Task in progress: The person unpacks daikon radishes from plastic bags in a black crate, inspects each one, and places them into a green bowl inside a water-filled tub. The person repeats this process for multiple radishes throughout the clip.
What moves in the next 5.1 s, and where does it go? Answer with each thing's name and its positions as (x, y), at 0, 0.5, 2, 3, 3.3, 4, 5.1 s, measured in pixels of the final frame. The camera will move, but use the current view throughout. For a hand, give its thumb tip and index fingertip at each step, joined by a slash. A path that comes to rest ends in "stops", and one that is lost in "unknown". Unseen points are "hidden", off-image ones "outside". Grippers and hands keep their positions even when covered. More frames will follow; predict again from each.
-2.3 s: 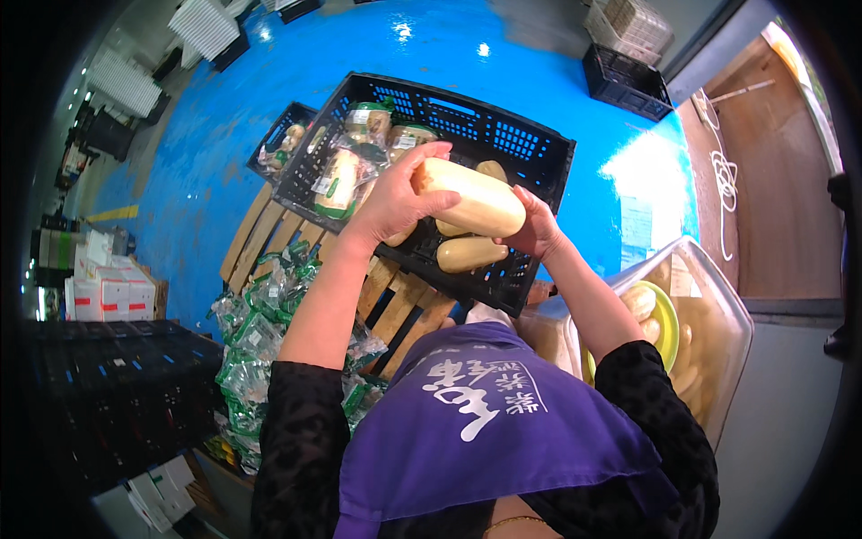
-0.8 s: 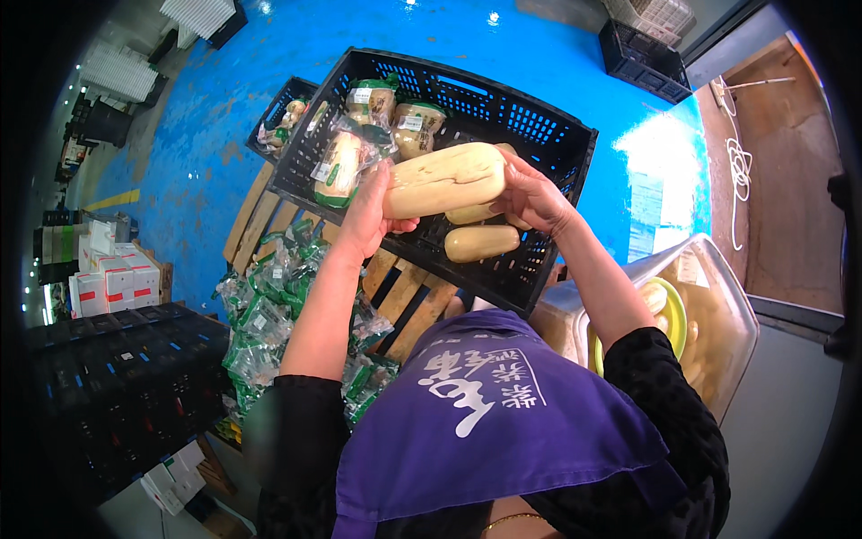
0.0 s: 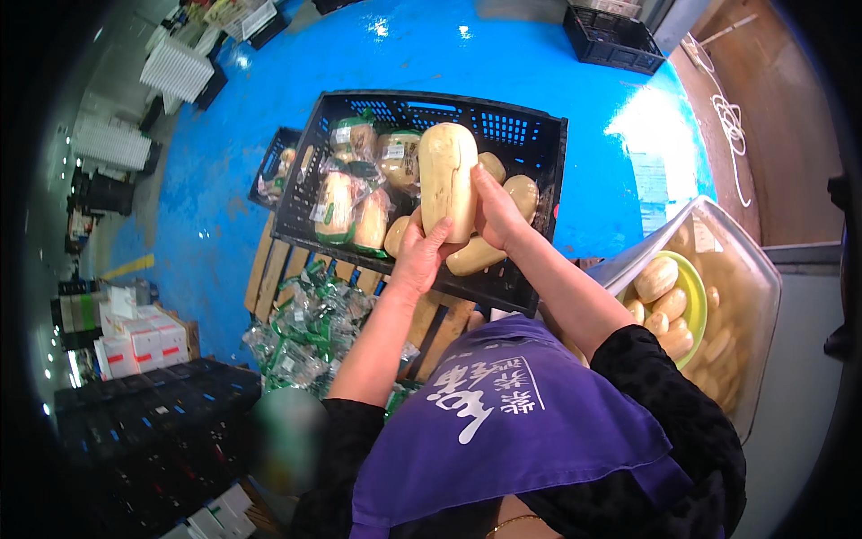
large pale radish with cracked skin: (447, 182) (514, 172) (659, 315) (667, 305) stops
long pale yellow radish: (335, 205) (335, 205) (335, 205) (337, 193) (389, 182) (458, 216) (483, 251)
clear plastic bag with green top: (334, 208) (334, 208) (334, 208) (338, 193) (389, 185) (462, 216) (488, 250)
left hand: (449, 217)/(445, 199) (467, 229)/(457, 195) (443, 254)/(436, 247) (352, 215)/(318, 178) (374, 171)/(388, 174) (452, 201)/(453, 202) (489, 222)/(484, 225)
right hand: (473, 167)/(458, 163) (506, 202)/(509, 162) (665, 301)/(688, 293) (516, 216)/(518, 214) (512, 218)/(517, 209) (487, 196)/(485, 192) (485, 204)/(489, 207)

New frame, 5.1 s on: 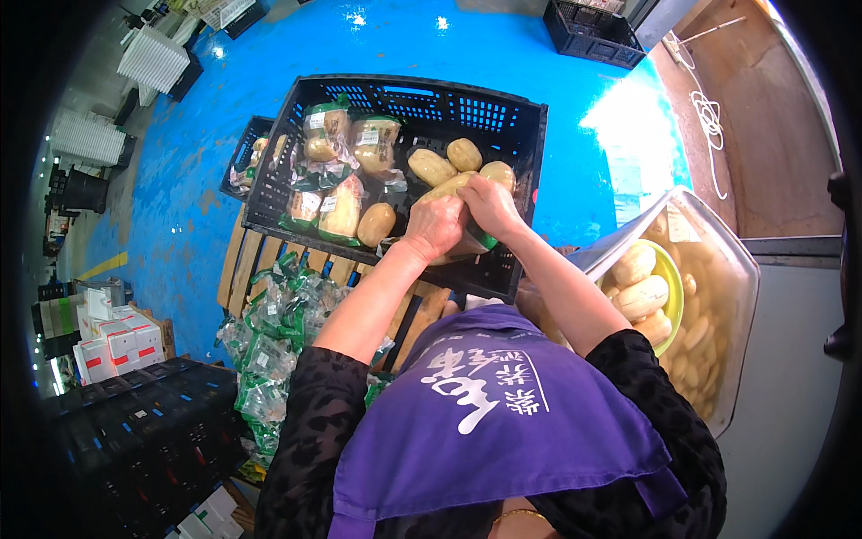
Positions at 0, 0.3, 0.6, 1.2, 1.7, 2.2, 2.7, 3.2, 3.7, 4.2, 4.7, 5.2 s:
long pale yellow radish: (459, 237) (463, 229) (406, 216) (413, 220) (442, 233) (437, 229) (434, 227) (454, 164) (435, 192) (403, 222) (416, 202) (417, 198)
clear plastic bag with green top: (465, 237) (468, 224) (410, 216) (419, 217) (447, 230) (441, 228) (431, 230) (272, 192) (266, 393) hidden hidden hidden
green plastic strip: hidden hidden (473, 188) (496, 143) (490, 170) (490, 170) (490, 170) hidden hidden hidden hidden hidden
left hand: (466, 208)/(460, 211) (464, 207)/(453, 216) (372, 214)/(364, 227) (395, 209)/(394, 203) (437, 209)/(432, 205) (437, 214)/(430, 203) (389, 240)/(394, 223) (244, 239)/(239, 237) (256, 401)/(236, 412) (363, 195)/(376, 194) (364, 182)/(388, 189) (367, 193)/(380, 181)
right hand: (461, 190)/(465, 193) (471, 173)/(480, 176) (503, 157)/(505, 157) (437, 190)/(432, 186) (464, 208)/(462, 203) (464, 224)/(455, 201) (462, 222)/(462, 198) (486, 164)/(483, 142) (488, 178)/(466, 179) (460, 176)/(440, 170) (478, 172)/(452, 186) (475, 170)/(452, 186)

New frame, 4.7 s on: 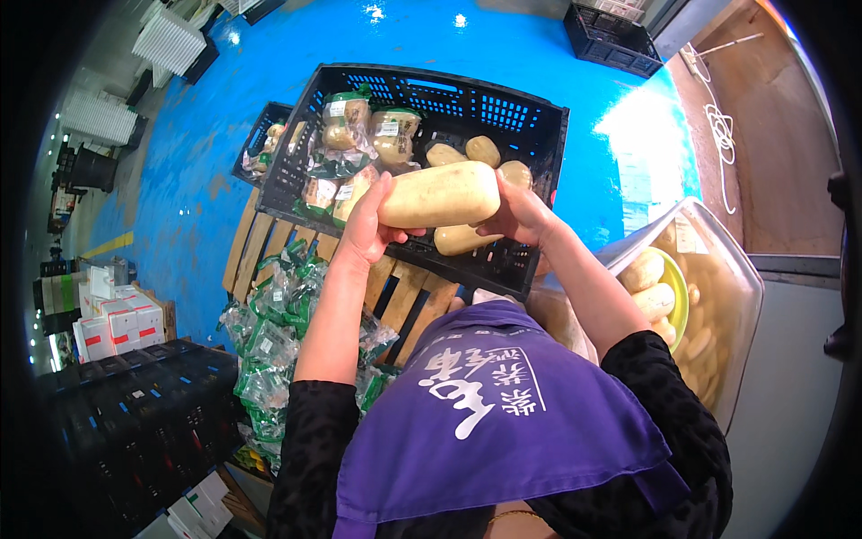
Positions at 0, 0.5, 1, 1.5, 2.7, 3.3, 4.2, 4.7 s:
long pale yellow radish: (439, 195) (436, 200) (441, 196) (439, 206) (442, 213) (432, 210) (437, 195) (473, 176)
left hand: (385, 172)/(407, 181) (387, 184)/(400, 173) (388, 192)/(408, 193) (393, 201)/(407, 202) (394, 201)/(410, 209) (383, 198)/(396, 199) (381, 182)/(388, 172) (453, 218)/(448, 208)
right hand: (497, 170)/(470, 182) (493, 167)/(469, 182) (489, 162)/(472, 164) (483, 173)/(471, 181) (489, 185)/(481, 185) (488, 186)/(472, 179) (488, 174)/(472, 177) (507, 156)/(503, 145)

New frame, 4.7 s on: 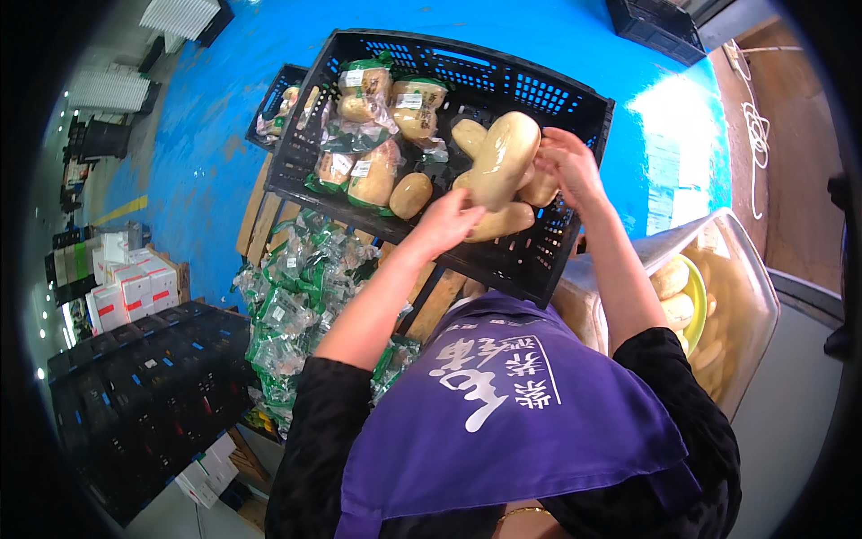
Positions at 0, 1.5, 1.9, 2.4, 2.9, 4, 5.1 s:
long pale yellow radish: (502, 160) (483, 109) stops
radish in green-topped plastic bag: (373, 177) (408, 172) (432, 146) (441, 206) (462, 256) (444, 247) (426, 241)
left hand: (477, 208)/(473, 195) (420, 167)/(409, 176) (438, 146)/(411, 142) (433, 175)/(431, 167) (484, 214)/(476, 206) (502, 205)/(490, 208) (443, 224)/(428, 206)
right hand: (543, 146)/(540, 132) (537, 170)/(545, 166) (481, 177)/(496, 177) (479, 188)/(486, 174) (490, 217)/(502, 203) (513, 178)/(517, 184) (469, 198)/(456, 186)

